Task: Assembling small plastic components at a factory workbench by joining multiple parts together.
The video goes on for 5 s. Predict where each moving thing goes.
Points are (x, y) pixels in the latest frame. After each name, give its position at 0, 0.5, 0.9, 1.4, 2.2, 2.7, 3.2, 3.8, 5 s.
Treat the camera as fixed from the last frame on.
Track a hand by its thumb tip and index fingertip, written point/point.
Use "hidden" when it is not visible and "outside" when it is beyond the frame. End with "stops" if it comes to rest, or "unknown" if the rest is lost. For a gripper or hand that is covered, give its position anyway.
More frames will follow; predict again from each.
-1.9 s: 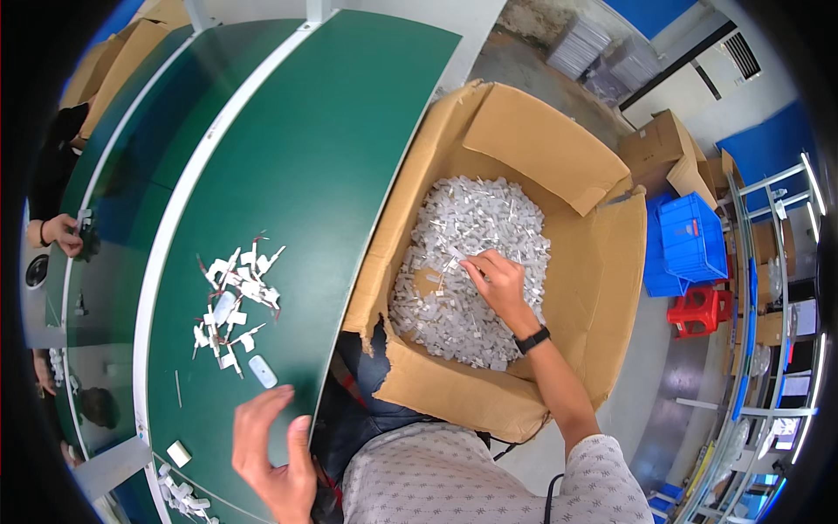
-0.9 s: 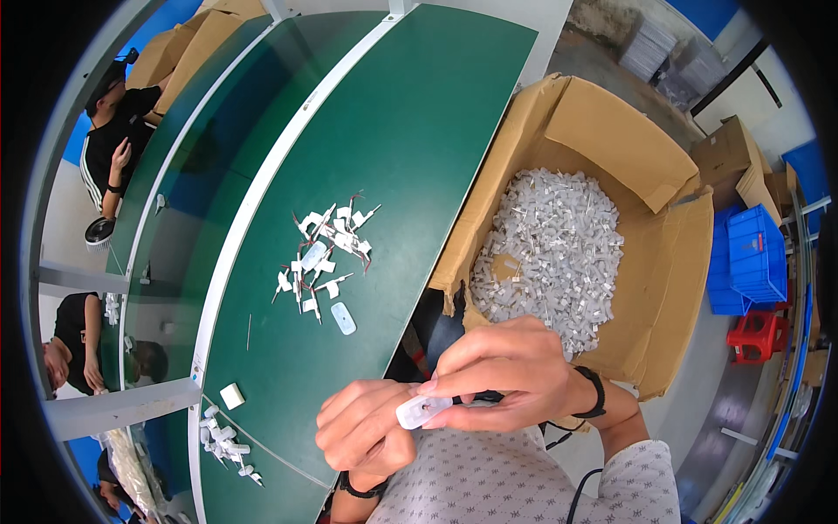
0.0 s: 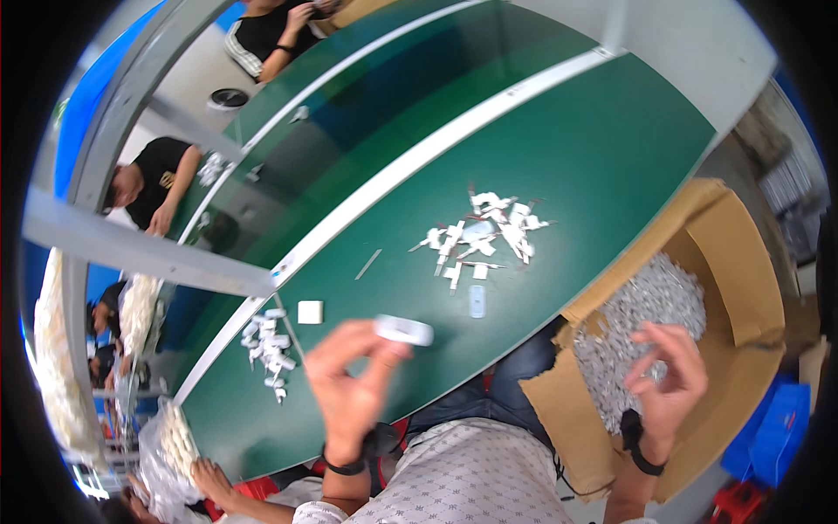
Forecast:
white plastic component with oval cap and wire: hidden hidden hidden hidden (623, 319) (534, 356) (549, 381) (536, 401) (275, 347)
left hand: (397, 341)/(396, 337) (240, 345)/(229, 347) (324, 311)/(309, 302) (423, 315)/(418, 303) (511, 361)/(515, 349) (537, 366)/(540, 349) (540, 385)/(534, 368) (532, 389)/(525, 383) (277, 344)/(273, 339)
right hand: (624, 374)/(646, 332) (657, 302)/(660, 305) (588, 356)/(590, 350) (583, 343)/(582, 338) (619, 331)/(618, 325) (559, 373)/(562, 334) (553, 391)/(566, 355) (539, 414)/(558, 388) (688, 316)/(693, 295)

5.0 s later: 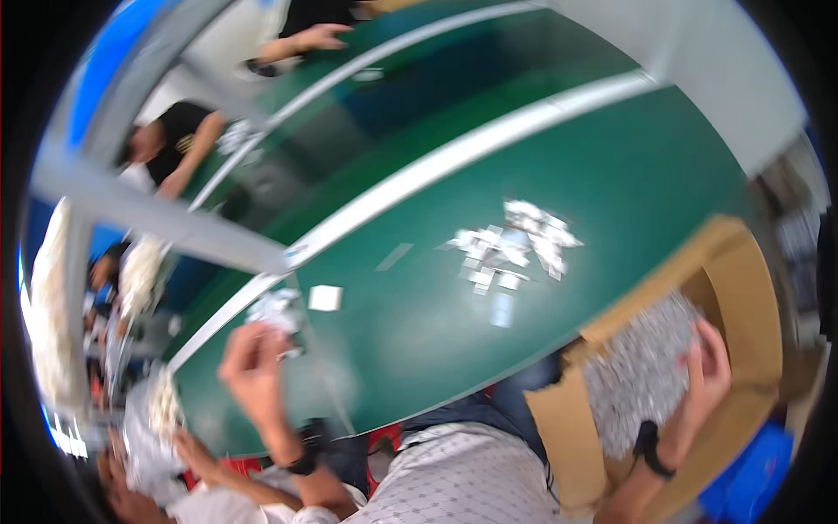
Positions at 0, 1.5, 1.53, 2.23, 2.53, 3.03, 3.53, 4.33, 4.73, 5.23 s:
white plastic component with oval cap and wire: hidden hidden hidden (645, 327) (568, 373) (555, 405) (545, 411) (547, 404) hidden hidden
left hand: (275, 332)/(271, 327) (460, 324)/(459, 318) (460, 325)/(459, 319) (515, 374)/(524, 336) (559, 392)/(563, 362) (543, 401)/(551, 373) (533, 401)/(536, 394) (521, 393)/(530, 391) (232, 340)/(225, 332) (254, 317)/(240, 304)
right hand: (692, 343)/(698, 323) (578, 379)/(580, 379) (579, 378)/(581, 378) (639, 337)/(633, 327) (569, 390)/(566, 364) (558, 417)/(570, 383) (555, 418)/(569, 396) (543, 420)/(564, 385) (656, 329)/(661, 320) (586, 387)/(588, 389)

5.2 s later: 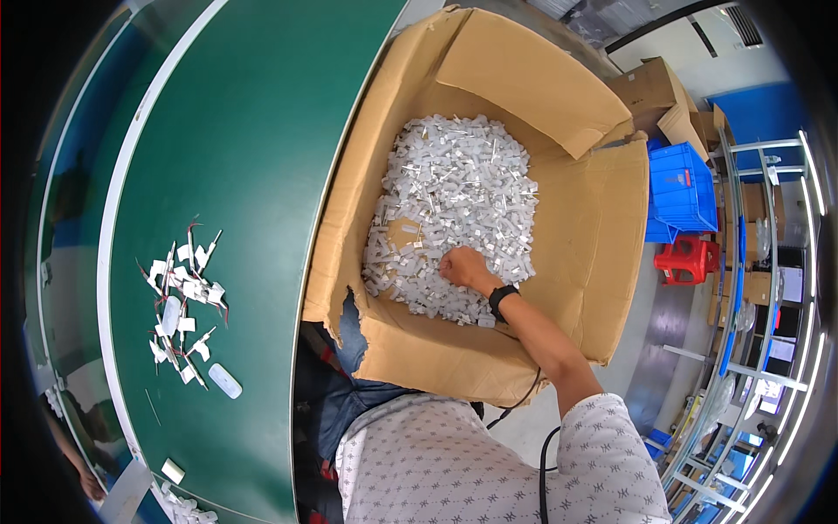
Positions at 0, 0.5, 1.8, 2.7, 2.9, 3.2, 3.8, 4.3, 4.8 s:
white plastic component with oval cap and wire: hidden hidden (340, 474) (343, 475) (341, 449) (184, 512) hidden hidden hidden
left hand: (171, 523)/(160, 522) (195, 438)/(173, 426) (326, 449)/(319, 451) (311, 457)/(318, 465) (317, 452)/(312, 458) (197, 520)/(191, 520) outside (328, 403)/(313, 383) (318, 401)/(301, 385)
right hand: (442, 275)/(446, 275) (435, 285)/(440, 279) (359, 485)/(329, 478) (363, 482)/(337, 475) (359, 461)/(327, 435) (440, 301)/(416, 249) (468, 217)/(466, 205) (429, 277)/(424, 268) (426, 275)/(426, 269)

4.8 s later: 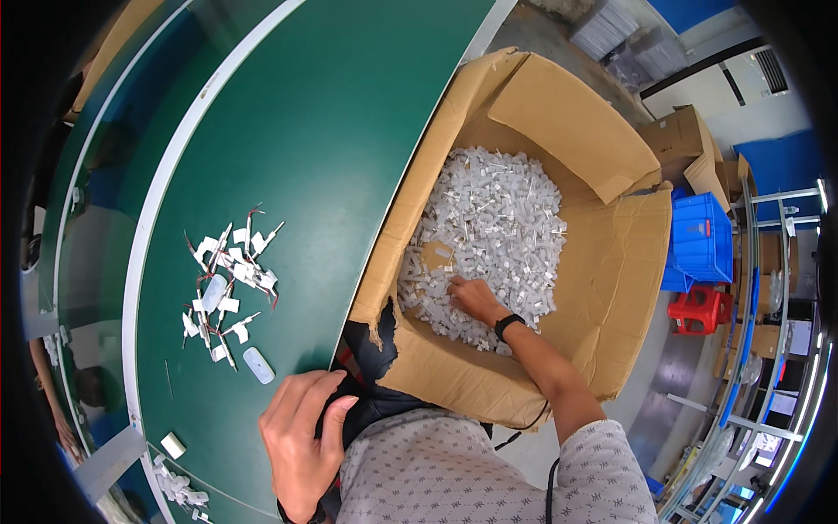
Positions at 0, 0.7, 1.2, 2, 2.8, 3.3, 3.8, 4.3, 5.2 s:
white plastic component with oval cap and wire: hidden (391, 422) (378, 487) (368, 464) hidden hidden hidden hidden hidden
white plastic component with oval cap and wire: hidden hidden hidden hidden hidden hidden (469, 298) (401, 401) (379, 465)
left hand: (351, 398)/(339, 380) (379, 428)/(362, 415) (366, 468)/(361, 468) (357, 455)/(352, 455) outside (317, 454)/(294, 425) (333, 431)/(316, 409) (390, 429)/(375, 398) (384, 464)/(344, 430)
right hand: (452, 300)/(454, 293) (399, 433)/(404, 414) (396, 497)/(391, 480) (388, 477)/(378, 454) (494, 300)/(492, 277) (471, 306)/(467, 298) (469, 304)/(475, 296) (424, 419)/(413, 387) (396, 477)/(385, 458)

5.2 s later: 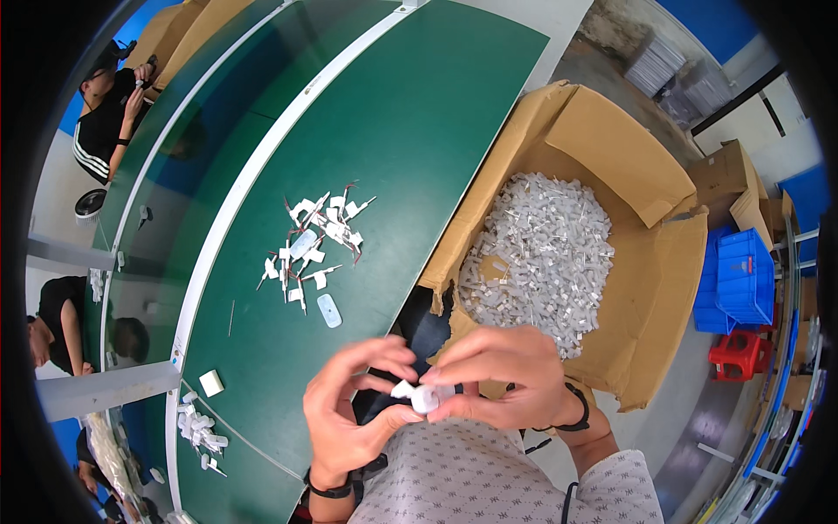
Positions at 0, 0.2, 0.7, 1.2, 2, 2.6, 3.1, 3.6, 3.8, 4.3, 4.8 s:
white plastic component with oval cap and wire: (422, 397) (417, 381) (412, 396) (406, 405) (195, 438) hidden hidden hidden hidden hidden hidden
white plastic component with oval cap and wire: hidden hidden hidden hidden hidden hidden hidden (525, 273) (493, 318) (427, 356) (412, 353)
left hand: (425, 401)/(398, 361) (402, 377)/(376, 369) (388, 385)/(395, 378) (391, 389)/(395, 384) (206, 447)/(203, 445) (184, 408)/(181, 402) (357, 354)/(352, 344) (375, 367)/(372, 349) (423, 366)/(422, 330) (418, 367)/(403, 325) (409, 358)/(405, 320)
right hand: (434, 414)/(431, 382) (425, 399)/(427, 365) (416, 416)/(419, 375) (415, 416)/(416, 385) (534, 287)/(530, 251) (542, 257)/(545, 253) (526, 326)/(537, 321) (533, 270)/(535, 273) (503, 306)/(504, 297) (444, 352)/(446, 342) (438, 348)/(428, 333)

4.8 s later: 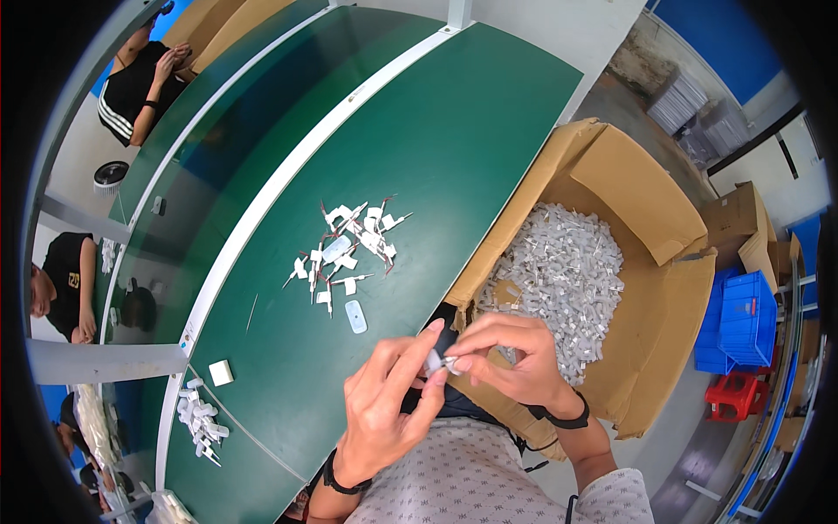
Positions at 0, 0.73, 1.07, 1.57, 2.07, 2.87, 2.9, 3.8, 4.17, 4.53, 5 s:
white plastic component with oval cap and wire: (437, 363) (463, 386) (456, 384) (242, 380) hidden hidden hidden hidden hidden hidden hidden
white plastic component with oval cap and wire: hidden hidden hidden hidden hidden hidden hidden (543, 335) (504, 334) (426, 382) (409, 394)
left hand: (433, 368)/(436, 331) (464, 402)/(458, 365) (463, 402)/(453, 364) (238, 385)/(227, 367) (193, 445)/(189, 454) (385, 366)/(382, 355) (384, 365)/(381, 355) (391, 368)/(388, 353) (467, 387)/(450, 331) (435, 393)/(418, 370) (423, 406)/(405, 378)
right hand: (461, 361)/(454, 345) (461, 369)/(454, 368) (460, 375)/(460, 369) (551, 290)/(546, 262) (565, 285)/(561, 279) (538, 355)/(539, 350) (538, 355)/(538, 349) (546, 336)/(543, 334) (514, 322)/(510, 302) (449, 375)/(452, 359) (444, 393)/(442, 385)

